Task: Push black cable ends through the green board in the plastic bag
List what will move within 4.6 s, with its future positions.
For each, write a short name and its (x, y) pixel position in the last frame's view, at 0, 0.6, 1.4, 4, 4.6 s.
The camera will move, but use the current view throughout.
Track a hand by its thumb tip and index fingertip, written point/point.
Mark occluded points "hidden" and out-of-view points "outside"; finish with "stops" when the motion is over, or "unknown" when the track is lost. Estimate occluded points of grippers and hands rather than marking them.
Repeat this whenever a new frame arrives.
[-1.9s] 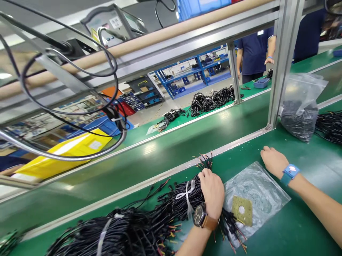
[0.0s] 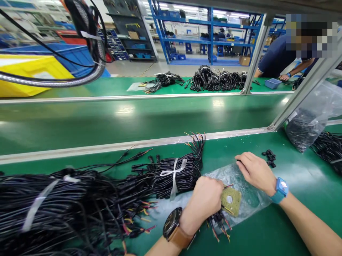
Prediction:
left hand: (215, 193)/(217, 195) (215, 191)/(222, 196) (215, 190)/(218, 194) (224, 186)/(223, 195) (226, 188)/(223, 199)
right hand: (238, 163)/(236, 161) (237, 165)/(234, 164) (236, 166)/(233, 164) (229, 186)/(224, 188) (229, 188)/(224, 188)

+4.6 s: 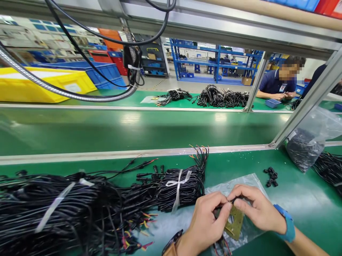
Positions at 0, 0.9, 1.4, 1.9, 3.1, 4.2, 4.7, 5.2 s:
black cable with stripped wire ends: (223, 205) (223, 191) (222, 192) (222, 191) (224, 193) (224, 196) (226, 199) (226, 199)
small black rubber grommet: (232, 202) (232, 189) (232, 190) (231, 191) (232, 194) (231, 195) (230, 198) (230, 199)
right hand: (233, 203)/(228, 203) (233, 194)/(231, 191) (228, 196)/(226, 193) (227, 196)/(226, 195) (224, 199)/(226, 197) (229, 197)/(231, 198) (229, 203)/(231, 200) (228, 203)/(230, 202)

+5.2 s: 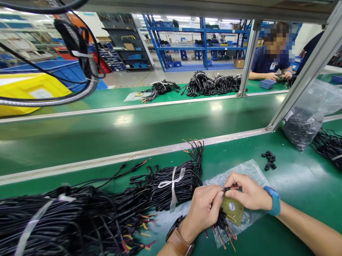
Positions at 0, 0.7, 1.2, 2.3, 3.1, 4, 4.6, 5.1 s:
black cable with stripped wire ends: (224, 190) (225, 192) (224, 188) (224, 188) (225, 189) (222, 197) (227, 206) (227, 206)
small black rubber grommet: (228, 189) (227, 192) (227, 188) (227, 187) (228, 189) (225, 197) (231, 207) (231, 207)
left hand: (221, 193)/(223, 200) (222, 193)/(218, 207) (221, 190)/(223, 195) (221, 187)/(223, 193) (220, 188)/(221, 196) (220, 195)/(220, 203) (208, 181)/(207, 182) (204, 181)/(207, 176)
right hand: (226, 193)/(228, 192) (224, 194)/(226, 196) (227, 192)/(226, 191) (225, 192)/(225, 190) (225, 195)/(224, 190) (239, 166)/(236, 167) (265, 157)/(263, 159) (255, 159)/(254, 161)

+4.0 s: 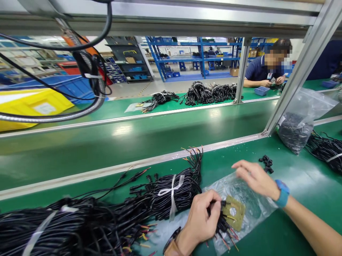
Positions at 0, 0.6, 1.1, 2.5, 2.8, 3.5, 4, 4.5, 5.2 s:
black cable with stripped wire ends: (221, 203) (226, 214) stops
small black rubber grommet: (224, 203) (229, 215) stops
black cable with stripped wire ends: hidden hidden hidden (223, 202) (224, 203) (224, 208) (226, 202) (221, 186) (221, 186)
small black rubber grommet: hidden hidden (249, 162) (235, 176) (235, 176) (234, 178) stops
left hand: (219, 201)/(219, 210) (208, 188)/(207, 189) (204, 188)/(206, 183) (216, 201)/(220, 208) (219, 201)/(220, 208) (217, 206)/(220, 215) (222, 198)/(221, 206) (216, 191)/(218, 196) (216, 191)/(219, 195)
right hand: (237, 172)/(235, 172) (263, 162)/(261, 164) (253, 165)/(252, 166) (238, 178)/(236, 180) (237, 179)/(235, 181) (236, 181)/(235, 183) (236, 181)/(234, 183) (233, 177)/(232, 178) (232, 178)/(232, 178)

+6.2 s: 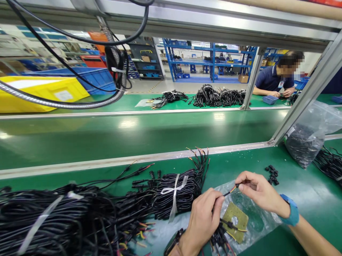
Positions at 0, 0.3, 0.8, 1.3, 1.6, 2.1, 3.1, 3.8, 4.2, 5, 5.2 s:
black cable with stripped wire ends: (227, 194) (226, 194) (225, 195) (224, 198) (224, 200) (224, 198) (223, 203) (224, 200) (223, 203) (222, 198) (223, 199)
small black rubber grommet: (237, 186) (237, 186) (230, 193) (228, 199) (227, 201) (228, 198) (227, 204) (228, 200) (226, 204) (225, 198) (225, 199)
left hand: (221, 198)/(224, 202) (221, 198)/(223, 202) (221, 197)/(223, 201) (221, 200)/(224, 206) (222, 200)/(223, 210) (222, 199)/(223, 206) (220, 202)/(220, 212) (220, 199)/(222, 206) (218, 201)/(220, 209) (221, 200)/(224, 203) (221, 199)/(222, 206)
right hand: (238, 186)/(236, 186) (236, 187)/(235, 187) (232, 195)/(230, 194) (230, 203)/(229, 203) (228, 204)/(227, 206) (231, 203)/(226, 201) (227, 208)/(224, 209) (229, 203)/(227, 203) (226, 206)/(225, 208) (227, 202)/(226, 202) (228, 201)/(228, 202)

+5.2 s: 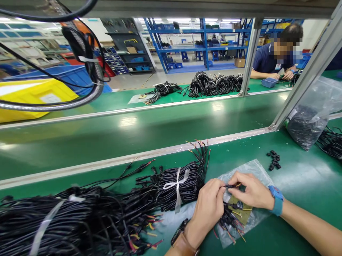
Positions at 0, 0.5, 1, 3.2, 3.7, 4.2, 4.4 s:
black cable with stripped wire ends: (225, 186) (227, 191) (227, 186) (233, 203) stops
small black rubber grommet: (228, 186) (229, 192) (229, 186) (236, 203) stops
black cable with stripped wire ends: hidden hidden hidden (210, 169) (210, 155) (233, 184) (233, 190)
left hand: (223, 187)/(225, 193) (225, 189)/(224, 201) (224, 187)/(226, 193) (218, 178)/(217, 178) (221, 164)/(216, 160) (229, 187)/(231, 189) (230, 191)/(232, 194)

